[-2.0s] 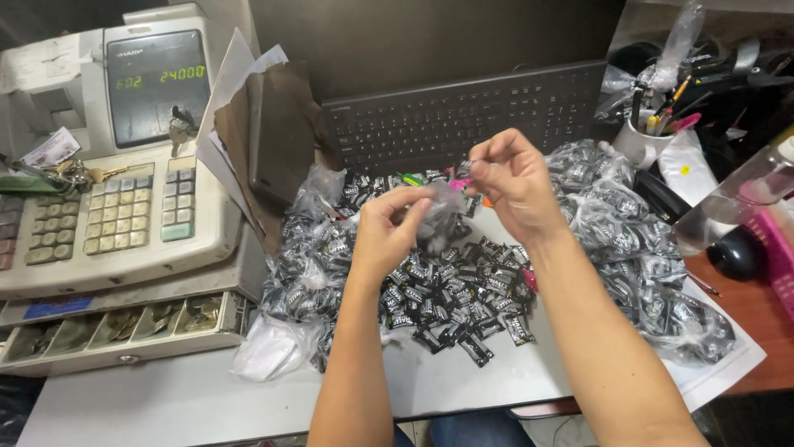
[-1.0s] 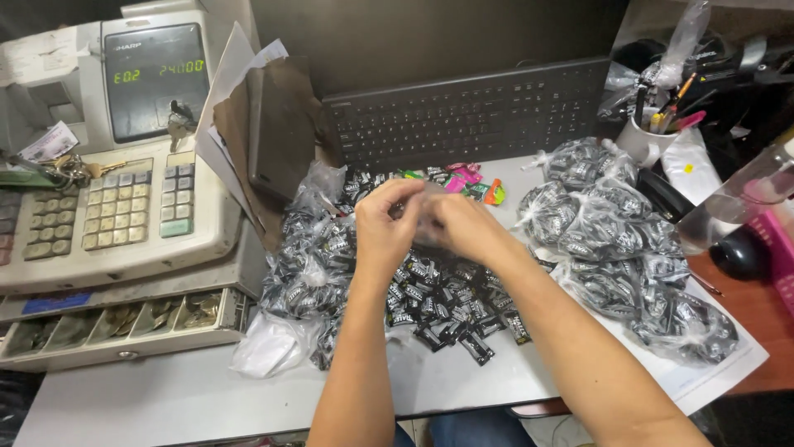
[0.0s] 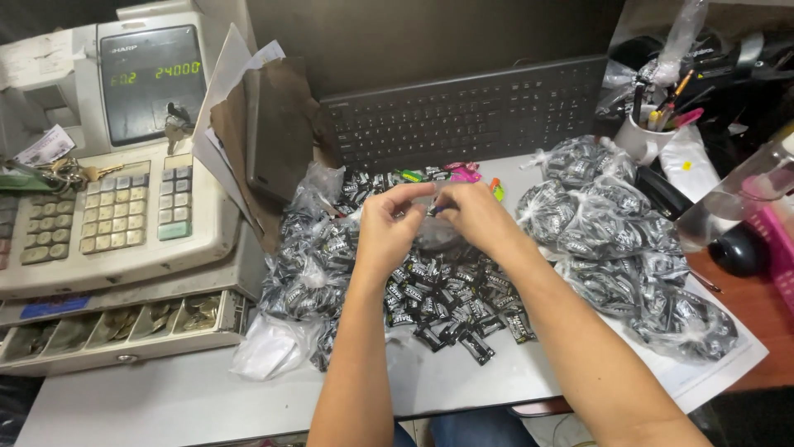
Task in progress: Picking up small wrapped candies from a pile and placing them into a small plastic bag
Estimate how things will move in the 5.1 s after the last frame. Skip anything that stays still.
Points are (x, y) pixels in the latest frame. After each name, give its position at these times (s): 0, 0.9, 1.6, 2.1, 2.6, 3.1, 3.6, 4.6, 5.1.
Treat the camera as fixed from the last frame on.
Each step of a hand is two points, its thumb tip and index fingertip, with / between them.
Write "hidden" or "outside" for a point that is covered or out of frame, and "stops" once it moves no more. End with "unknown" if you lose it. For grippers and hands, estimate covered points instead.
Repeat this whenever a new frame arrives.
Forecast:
knotted clear bag of candies: (434, 230) (432, 231) (424, 211) (407, 183) (382, 172) (449, 222) (458, 230) (447, 223) (451, 223)
left hand: (418, 209)/(436, 184) (426, 206)/(438, 183) (385, 169)/(474, 194) (431, 184)/(446, 181) (413, 179)/(424, 193) (428, 203)/(438, 199) (440, 204)/(458, 187) (457, 202)/(448, 194) (437, 193)/(436, 217)
right hand: (442, 216)/(435, 210) (445, 235)/(430, 230) (428, 207)/(441, 213) (481, 168)/(468, 173) (441, 220)/(443, 228) (446, 196)/(437, 199) (451, 193)/(470, 179) (443, 200)/(441, 204) (444, 212)/(444, 194)

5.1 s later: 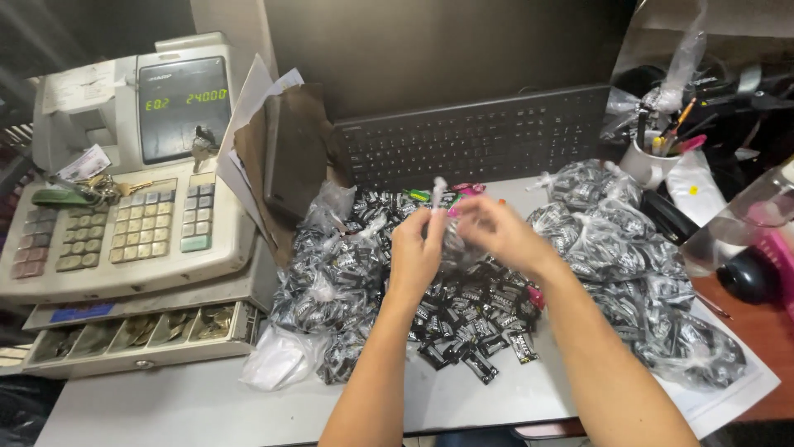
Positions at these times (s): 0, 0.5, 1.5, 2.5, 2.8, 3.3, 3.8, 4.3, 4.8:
knotted clear bag of candies: (457, 241) (451, 233) (491, 292) (328, 377) (328, 378) (352, 372) (356, 349) (359, 367) (359, 367)
small clear plastic bag: hidden hidden hidden (276, 357) (283, 354) (282, 367) (274, 393) (335, 374) (433, 284)
left hand: (443, 212)/(443, 235) (427, 209)/(426, 236) (482, 313)/(483, 301) (310, 360)/(288, 360) (305, 358)/(284, 367) (308, 373)/(291, 390) (285, 418)/outside (257, 384)/(223, 403) (410, 274)/(381, 241)
right hand: (449, 231)/(450, 213) (440, 237)/(445, 230) (488, 285)/(478, 269) (313, 365)/(290, 353) (312, 374)/(293, 359) (319, 361)/(312, 366) (308, 347)/(316, 354) (323, 354)/(299, 336) (457, 238)/(451, 225)

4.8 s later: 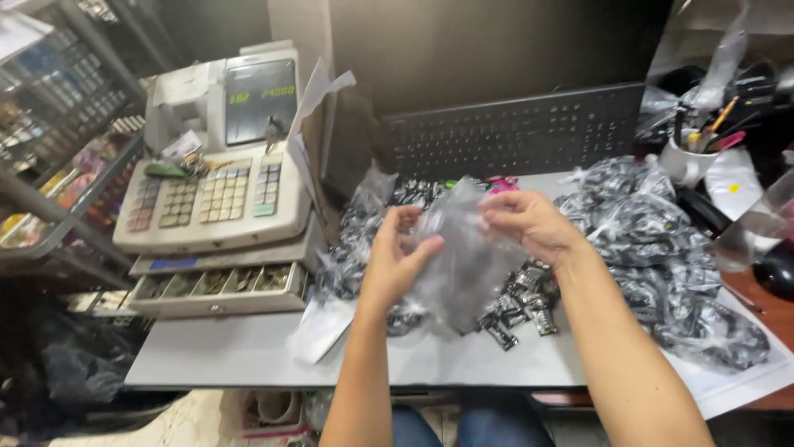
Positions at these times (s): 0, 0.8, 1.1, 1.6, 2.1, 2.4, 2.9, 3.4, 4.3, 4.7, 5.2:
small clear plastic bag: (462, 255) (467, 216) (485, 213) (471, 214) (476, 211) (466, 204) (483, 225) (488, 226) (494, 234) (494, 242) (497, 247)
black wrapped candy: (543, 320) (543, 320) (543, 320) (543, 320) (543, 320) (543, 320) (543, 320) (543, 320) (543, 320) (543, 320) (545, 282)
left hand: (441, 240)/(418, 213) (479, 209)/(455, 204) (468, 209)/(435, 213) (435, 233)/(431, 222) (456, 233)/(459, 228) (439, 212)/(455, 212) (461, 223)/(470, 221) (456, 225)/(485, 217) (482, 239)/(496, 221) (488, 249)/(506, 221) (480, 255)/(502, 237)
right hand: (485, 216)/(481, 206) (460, 233)/(475, 197) (513, 220)/(516, 201) (508, 204)/(517, 195) (483, 225)/(483, 194) (515, 213)/(513, 190) (533, 273)/(524, 260) (553, 251)/(554, 241) (543, 294)/(532, 280) (505, 237)/(501, 227) (532, 299)/(533, 293)

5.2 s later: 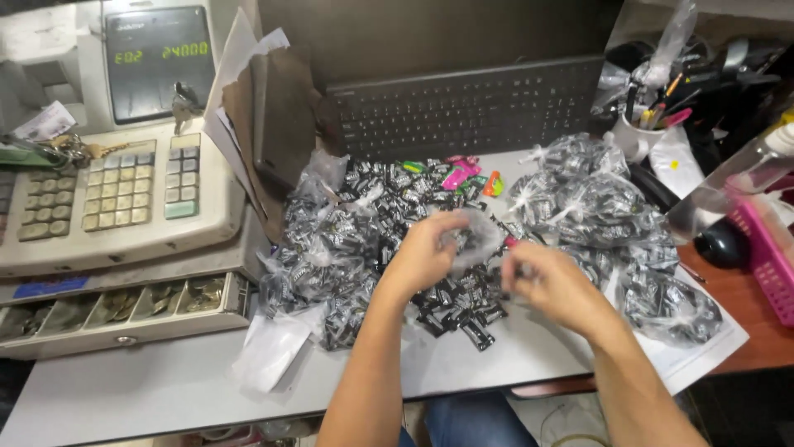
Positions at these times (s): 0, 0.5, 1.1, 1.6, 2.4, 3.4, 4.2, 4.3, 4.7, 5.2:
small clear plastic bag: (471, 240) (460, 223) (465, 223) (467, 227) (461, 225) (449, 220) (451, 222) (451, 222) (458, 226) (447, 217)
black wrapped candy: hidden hidden hidden hidden hidden hidden (536, 323) (536, 323) (513, 255) hidden
left hand: (453, 249)/(476, 228) (459, 240)/(461, 198) (463, 241)/(463, 201) (467, 244)/(468, 205) (462, 243)/(461, 201) (457, 235)/(449, 192) (446, 234)/(447, 195) (442, 232)/(446, 192) (449, 240)/(459, 202) (443, 227)/(448, 189)
right hand: (510, 293)/(512, 288) (492, 306)/(490, 295) (519, 223)/(513, 211) (527, 221)/(526, 206) (512, 213)/(515, 205) (464, 204)/(461, 188) (488, 249)/(484, 221) (521, 295)/(508, 280) (505, 272)/(509, 262) (483, 267)/(483, 250)

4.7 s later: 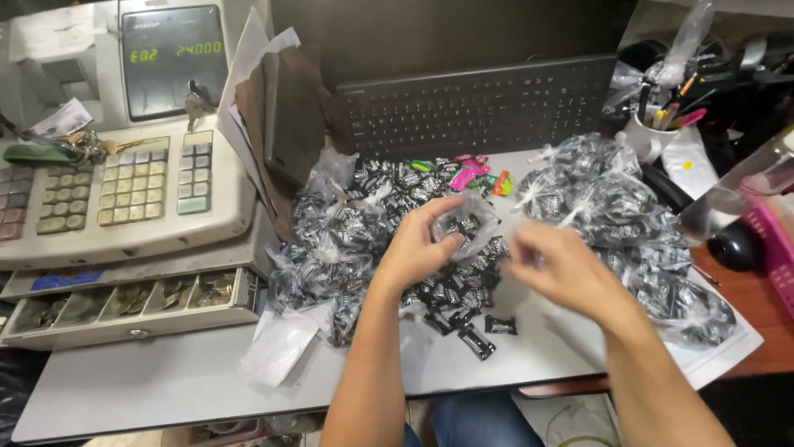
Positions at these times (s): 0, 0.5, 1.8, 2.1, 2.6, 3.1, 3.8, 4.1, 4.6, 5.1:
small clear plastic bag: (465, 227) (454, 219) (440, 216) stops
black wrapped candy: (476, 343) (476, 343) (476, 343) (476, 343) (476, 343) (476, 343) (476, 343) (476, 343) (487, 326) hidden
black wrapped candy: (500, 325) (500, 325) (500, 325) (500, 325) (500, 325) (500, 325) (505, 306) hidden hidden hidden
left hand: (457, 242)/(466, 204) (451, 229)/(456, 191) (421, 219)/(425, 186) (423, 220)/(433, 199) (427, 222)/(426, 192) (433, 232)/(436, 195) (427, 227)/(433, 189) (434, 227)/(435, 185) stops
right hand: (513, 273)/(517, 264) (490, 269)/(491, 251) (474, 267)/(480, 251) (485, 268)/(489, 254) (462, 232)/(461, 214) (490, 249)/(493, 239) (507, 320)/(505, 310) (449, 226)/(451, 209) (502, 335)/(491, 330) (496, 277)/(487, 261)

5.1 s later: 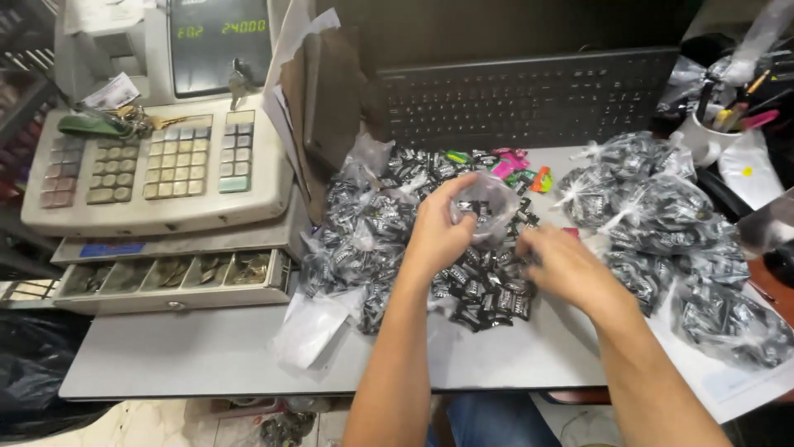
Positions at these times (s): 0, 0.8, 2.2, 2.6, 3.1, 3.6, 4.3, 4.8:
black wrapped candy: hidden hidden (539, 314) (539, 314) (542, 303) (547, 241) hidden hidden
black wrapped candy: hidden hidden hidden hidden (513, 307) (513, 307) (520, 302) (512, 211)
right hand: (531, 276)/(522, 258) (497, 296)/(491, 271) (514, 274)/(508, 265) (502, 225)/(503, 203) (552, 296)/(547, 291) (538, 256)/(536, 250) (538, 300)/(527, 294) (504, 224)/(507, 209)

